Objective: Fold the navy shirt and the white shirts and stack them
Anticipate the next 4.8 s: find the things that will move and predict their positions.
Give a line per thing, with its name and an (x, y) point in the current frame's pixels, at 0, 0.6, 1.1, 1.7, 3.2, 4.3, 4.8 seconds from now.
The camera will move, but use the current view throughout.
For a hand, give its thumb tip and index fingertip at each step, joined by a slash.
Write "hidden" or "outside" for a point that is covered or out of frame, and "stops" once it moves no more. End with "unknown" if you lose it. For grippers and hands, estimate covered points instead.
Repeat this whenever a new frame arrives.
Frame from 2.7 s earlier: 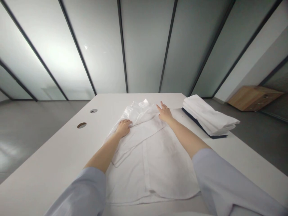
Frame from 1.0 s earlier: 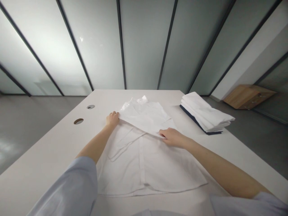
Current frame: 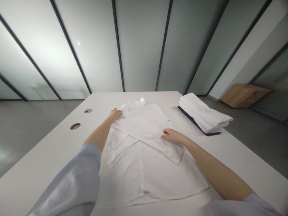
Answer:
white long-sleeved shirt: (141, 143) (141, 142) (142, 143) (142, 144) (142, 159) (142, 160) (140, 161)
left hand: (120, 114)/(121, 113) (117, 114)/(114, 111) (122, 114)/(119, 110) (127, 122)/(120, 117) (131, 124)/(126, 116) (128, 118)/(130, 118) (137, 122)/(132, 116)
right hand: (162, 137)/(163, 137) (164, 138)/(161, 134) (165, 137)/(162, 131) (159, 136)/(158, 130) (152, 126)/(154, 125) (152, 117)/(150, 117) (142, 123)/(145, 117)

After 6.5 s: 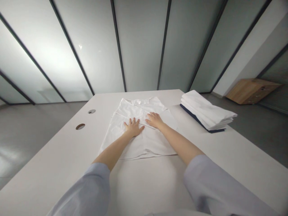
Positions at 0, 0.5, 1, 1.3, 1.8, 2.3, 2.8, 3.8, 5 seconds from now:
white long-sleeved shirt: (142, 126) (142, 122) (141, 122) (141, 122) (141, 122) (141, 118) (141, 118) (143, 119) (143, 130)
left hand: (144, 126)/(139, 120) (142, 128)/(137, 124) (144, 149)/(138, 128) (143, 139)/(140, 130) (139, 133)/(135, 134) (144, 145)/(142, 129) (140, 139)/(145, 137) (103, 113)/(105, 112) (113, 114)/(113, 116)
right hand: (145, 120)/(147, 115) (150, 131)/(150, 124) (151, 131)/(151, 125) (151, 131)/(151, 125) (152, 131)/(154, 133) (152, 131)/(151, 128) (148, 141)/(147, 137) (178, 112)/(174, 113) (172, 112)/(170, 112)

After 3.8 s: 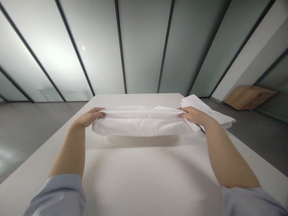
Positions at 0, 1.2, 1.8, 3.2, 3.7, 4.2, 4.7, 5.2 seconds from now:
white long-sleeved shirt: (143, 121) (143, 132) (141, 130) (145, 126) (142, 122) stops
left hand: (104, 114)/(106, 113) (114, 115)/(114, 117) (112, 115)/(110, 113) (140, 129)/(133, 129) (138, 124)/(131, 122) (140, 128)/(138, 125) (126, 128)/(120, 124) (123, 129)/(117, 124)
right hand: (178, 116)/(175, 116) (172, 115)/(170, 115) (164, 111)/(167, 111) (144, 126)/(146, 127) (141, 124)/(145, 121) (142, 126)/(141, 124) (150, 126)/(154, 122) (161, 126)/(163, 122)

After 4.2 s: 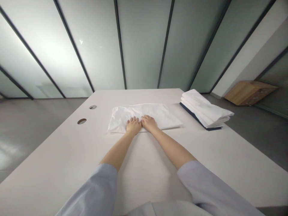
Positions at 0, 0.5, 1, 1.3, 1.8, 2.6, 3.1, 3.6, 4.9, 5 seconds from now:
white long-sleeved shirt: (143, 118) (142, 118) (143, 119) (143, 118) (134, 114) (144, 126) (145, 130) stops
left hand: (140, 122)/(138, 120) (127, 123)/(121, 118) (124, 124)/(118, 119) (127, 126)/(128, 121) (129, 124)/(122, 119) (142, 127)/(141, 120) (131, 120)/(125, 117) (133, 117)/(131, 116) (132, 119)/(131, 114) (131, 120)/(132, 115)
right hand: (142, 120)/(141, 118) (150, 121)/(154, 117) (161, 120)/(163, 117) (162, 120)/(162, 117) (162, 119)/(161, 116) (157, 122)/(155, 118) (160, 120)/(161, 119) (159, 119)/(160, 119) (161, 121)/(158, 116) (161, 122)/(158, 116)

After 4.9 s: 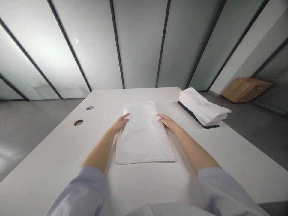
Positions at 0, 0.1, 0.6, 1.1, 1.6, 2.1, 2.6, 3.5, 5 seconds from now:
white long-sleeved shirt: (143, 130) (143, 130) (142, 131) (140, 122) (139, 111) (140, 113) (140, 114) (141, 115) (142, 121)
left hand: (130, 119)/(129, 114) (129, 120)/(130, 115) (128, 124)/(130, 116) (121, 111)/(120, 108) (122, 100)/(121, 97) (125, 125)/(128, 120) (124, 121)/(124, 117) (126, 124)/(127, 120) (132, 122)/(129, 116)
right hand: (159, 120)/(156, 116) (159, 121)/(156, 116) (160, 122)/(156, 115) (163, 109)/(162, 107) (160, 97)/(158, 94) (159, 123)/(154, 119) (156, 123)/(153, 119) (157, 123)/(155, 119) (154, 118)/(153, 118)

